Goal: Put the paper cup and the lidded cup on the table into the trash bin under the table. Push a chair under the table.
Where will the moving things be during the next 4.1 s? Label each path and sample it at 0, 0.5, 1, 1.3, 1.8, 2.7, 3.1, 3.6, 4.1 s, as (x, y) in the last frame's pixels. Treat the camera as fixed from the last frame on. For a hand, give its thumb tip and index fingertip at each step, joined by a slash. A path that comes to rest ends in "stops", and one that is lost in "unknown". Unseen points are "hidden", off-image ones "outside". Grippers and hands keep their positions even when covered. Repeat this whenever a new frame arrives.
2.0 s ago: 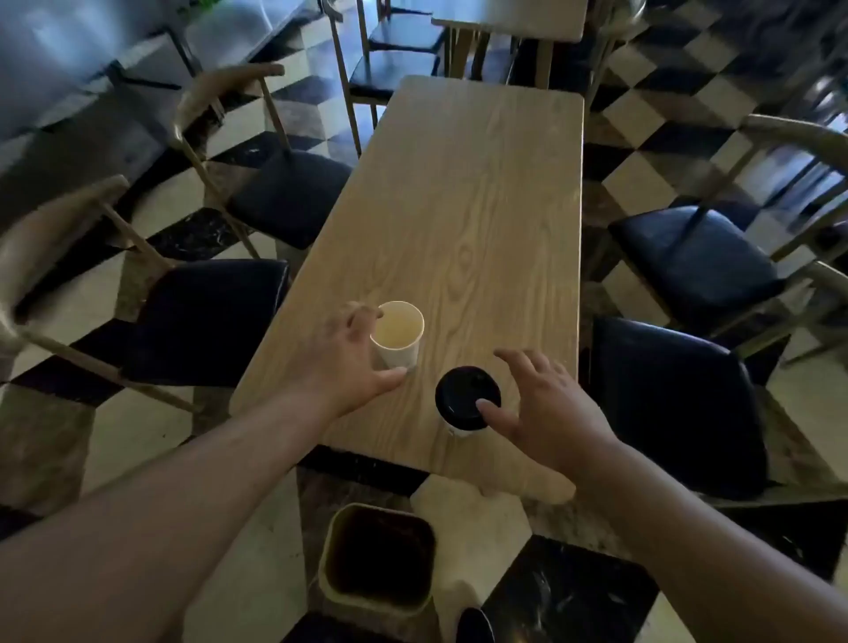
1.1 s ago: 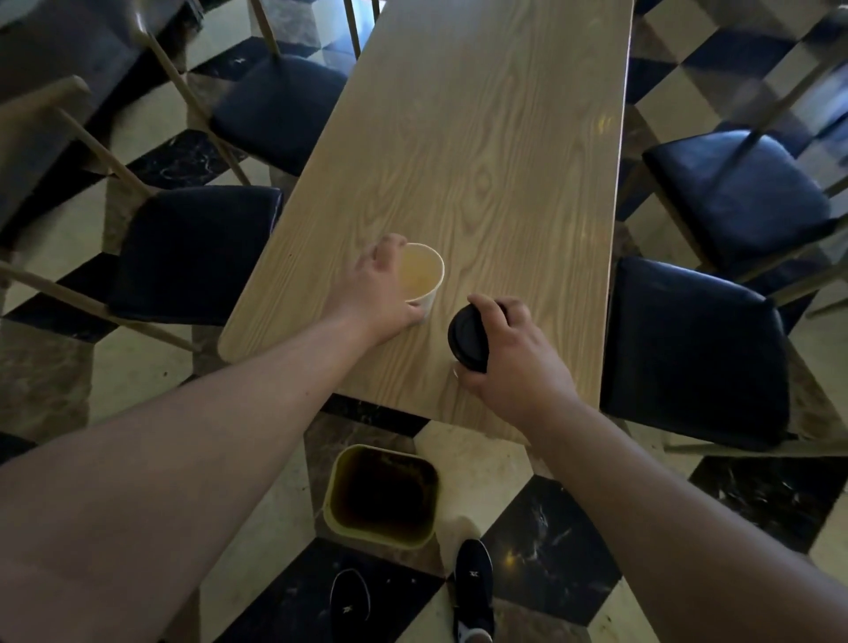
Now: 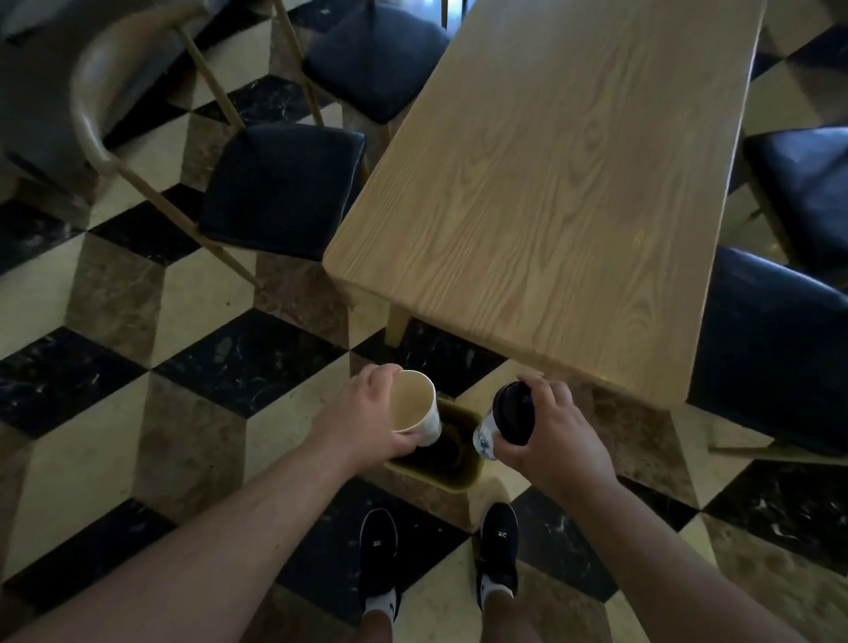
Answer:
open white paper cup: (413, 406) (398, 434) (413, 430) (419, 432) (446, 423) hidden hidden hidden hidden
cup with black lid: (506, 418) (465, 442) (461, 443) (460, 443) hidden hidden hidden hidden hidden
left hand: (420, 431)/(396, 361) (398, 471)/(380, 410) (416, 455)/(400, 404) (421, 459)/(407, 406) (416, 425)/(381, 387) outside outside outside outside
right hand: (488, 437)/(522, 372) (455, 460)/(480, 403) (451, 463)/(473, 412) (450, 464)/(472, 410) (458, 435)/(473, 386) outside outside outside outside

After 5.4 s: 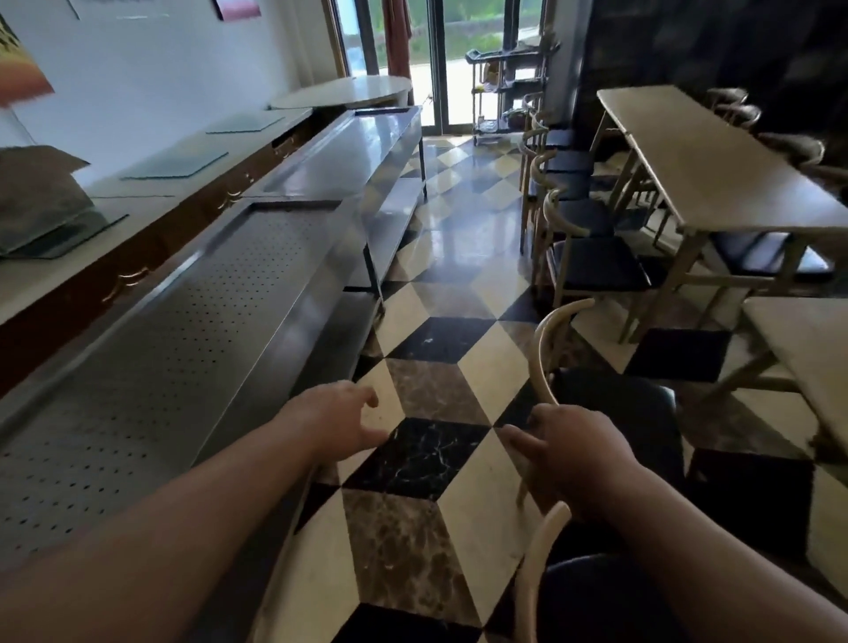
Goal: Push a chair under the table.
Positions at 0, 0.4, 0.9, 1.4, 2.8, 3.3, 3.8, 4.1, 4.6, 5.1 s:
wooden chair with black seat: (623, 416) (623, 416) (623, 416) (623, 416) (623, 416) (600, 414) (619, 411) (641, 411) (681, 411) (721, 409)
left hand: (393, 434)/(379, 399) (431, 340)/(428, 318) (460, 267)/(469, 245) (534, 263)/(540, 253) (570, 320)/(583, 324) (535, 325)/(547, 332) (559, 330)/(567, 333) (579, 336)/(587, 338) (614, 345)/(627, 348) (657, 352)/(669, 352)
right hand: (512, 429)/(516, 417) (522, 345)/(549, 363) (529, 293)/(565, 294) (589, 294)/(608, 310) (573, 350)/(582, 367) (533, 344)/(539, 372) (552, 373)/(562, 379) (576, 379)/(588, 387) (628, 386)/(641, 397) (675, 396)/(691, 403)

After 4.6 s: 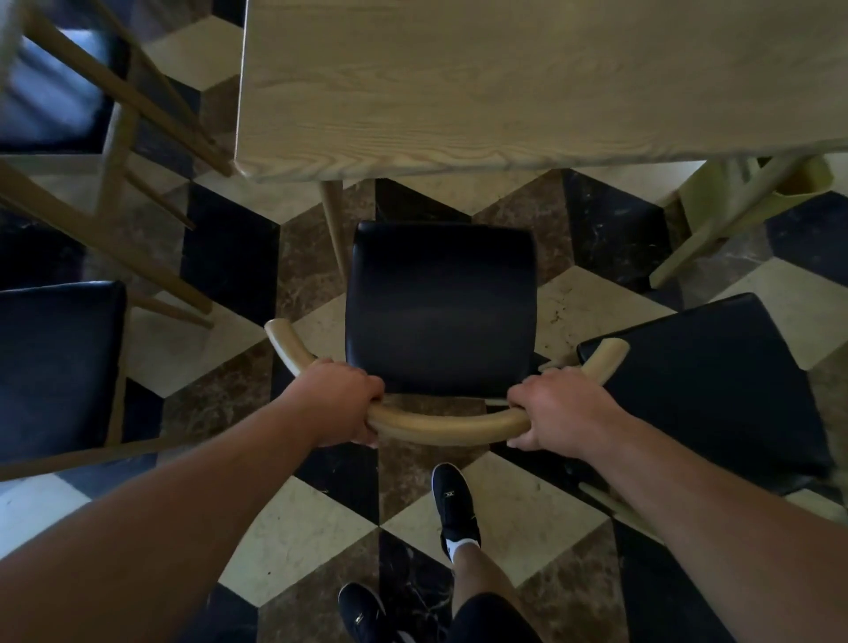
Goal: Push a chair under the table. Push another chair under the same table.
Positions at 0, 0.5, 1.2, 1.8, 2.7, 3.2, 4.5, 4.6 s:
wooden chair with black seat: (441, 318) (443, 274) (440, 245) (436, 249) (444, 225) (463, 235) stops
wooden chair with black seat: (716, 391) (716, 391) (716, 391) (716, 391) (716, 391) (716, 391) (691, 359) (679, 343)
left hand: (379, 436)/(376, 406) (386, 354)/(381, 333) (388, 282)/(386, 275) (386, 284)/(374, 282) (419, 292)/(416, 236) (791, 483)/(785, 437) (725, 507)/(723, 480) (698, 474)/(703, 453)
right hand: (503, 437)/(515, 413) (505, 356)/(518, 335) (511, 279)/(510, 266) (509, 282)/(510, 271) (518, 299)/(521, 242) outside (844, 528)/(842, 512) (825, 497)/(823, 481)

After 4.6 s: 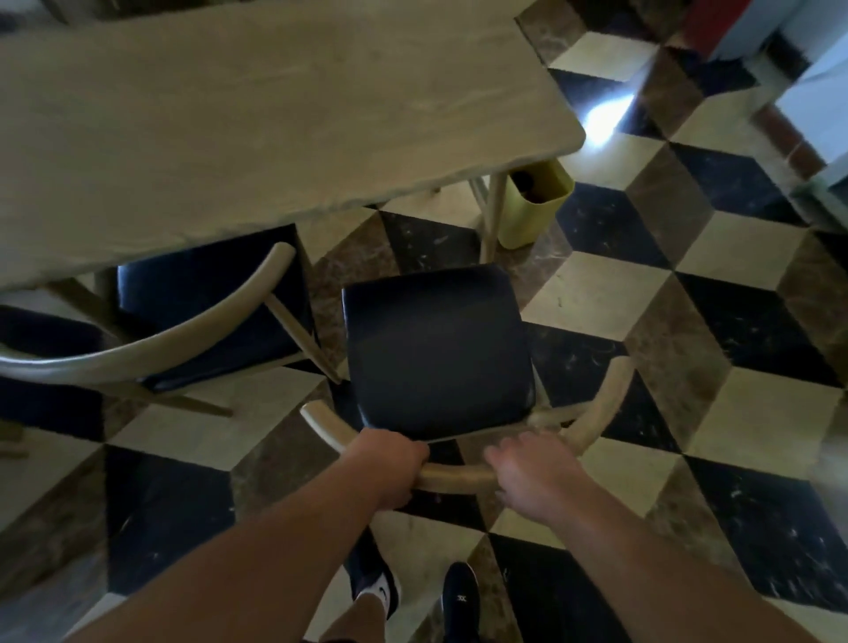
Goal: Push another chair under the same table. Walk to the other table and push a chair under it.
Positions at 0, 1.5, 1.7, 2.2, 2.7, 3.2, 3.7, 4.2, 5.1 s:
wooden chair with black seat: (209, 308) (209, 308) (209, 308) (199, 301) (196, 289) (191, 280) (189, 264) (234, 82) hidden
wooden chair with black seat: (440, 358) (412, 259) (410, 258) (398, 251) (391, 248) (381, 244) (390, 234) (560, 103) (560, 103)
left hand: (408, 488)/(413, 466) (378, 298)/(374, 285) (340, 280)/(341, 242) (252, 324)/(239, 310) (259, 317)/(250, 303) (260, 317)/(251, 308) (254, 314)/(238, 298) outside outside
right hand: (499, 479)/(497, 464) (455, 296)/(458, 281) (440, 299)/(441, 286) (358, 294)/(361, 272) (356, 296)/(363, 278) (358, 296)/(367, 281) (361, 296)/(371, 277) outside outside

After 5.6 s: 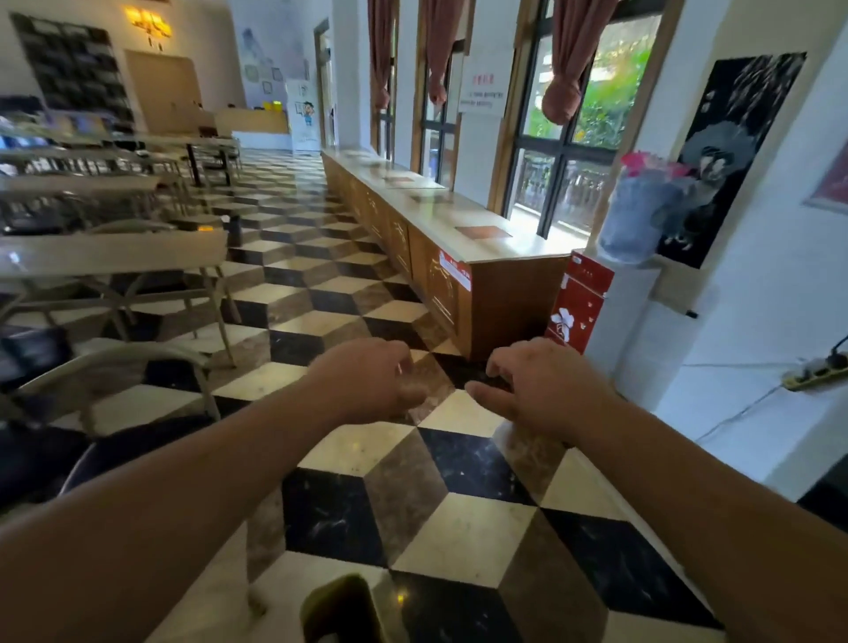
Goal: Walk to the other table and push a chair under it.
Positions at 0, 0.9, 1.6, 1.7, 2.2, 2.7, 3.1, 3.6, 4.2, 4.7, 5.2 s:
wooden chair with black seat: (139, 444) (139, 444) (139, 444) (139, 444) (139, 444) (139, 444) (139, 444) (139, 444) (139, 444) (140, 461) (132, 525)
left hand: (431, 391)/(411, 370) (371, 345)/(357, 343) (298, 286)/(273, 284) (290, 278)/(266, 279) (243, 257)/(219, 263) (148, 247)/(132, 254) (91, 282)/(84, 289) (100, 312)/(101, 320) (122, 338)/(132, 354) (159, 359)/(163, 365) (152, 398)/(156, 405)
right hand: (465, 379)/(494, 383) (403, 320)/(409, 321) (323, 266)/(311, 263) (317, 255)/(305, 258) (257, 238)/(245, 240) (163, 221)/(155, 221) (94, 253)/(89, 255) (59, 288)/(54, 295) (82, 343)/(87, 350) (107, 365)/(108, 373) (94, 404)/(86, 405)

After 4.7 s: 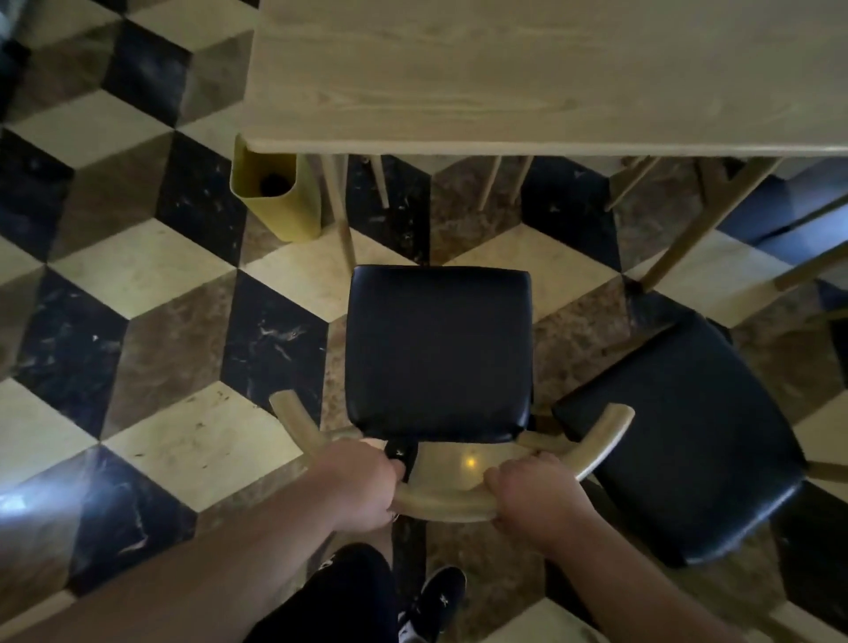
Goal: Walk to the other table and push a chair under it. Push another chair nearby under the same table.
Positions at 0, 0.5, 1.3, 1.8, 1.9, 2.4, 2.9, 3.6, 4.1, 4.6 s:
wooden chair with black seat: (439, 358) (433, 276) (434, 242) (433, 238) (432, 239) (440, 220) (446, 227) stops
wooden chair with black seat: (689, 441) (689, 441) (689, 441) (689, 441) (689, 441) (689, 441) (689, 441) (652, 425) (630, 329) (614, 263)
left hand: (391, 504)/(383, 486) (388, 360)/(383, 349) (399, 257)/(385, 251) (401, 255)/(383, 250) (401, 254)/(384, 250) (407, 258)/(400, 234) (782, 464)/(775, 424) outside (775, 466)/(752, 440) (670, 300)/(662, 285)
right hand: (498, 506)/(494, 488) (479, 358)/(487, 345) (471, 253)/(483, 249) (466, 245)/(483, 249) (465, 251)/(484, 247) (485, 244)/(489, 227) outside outside (797, 461)/(789, 439) (698, 317)/(713, 308)

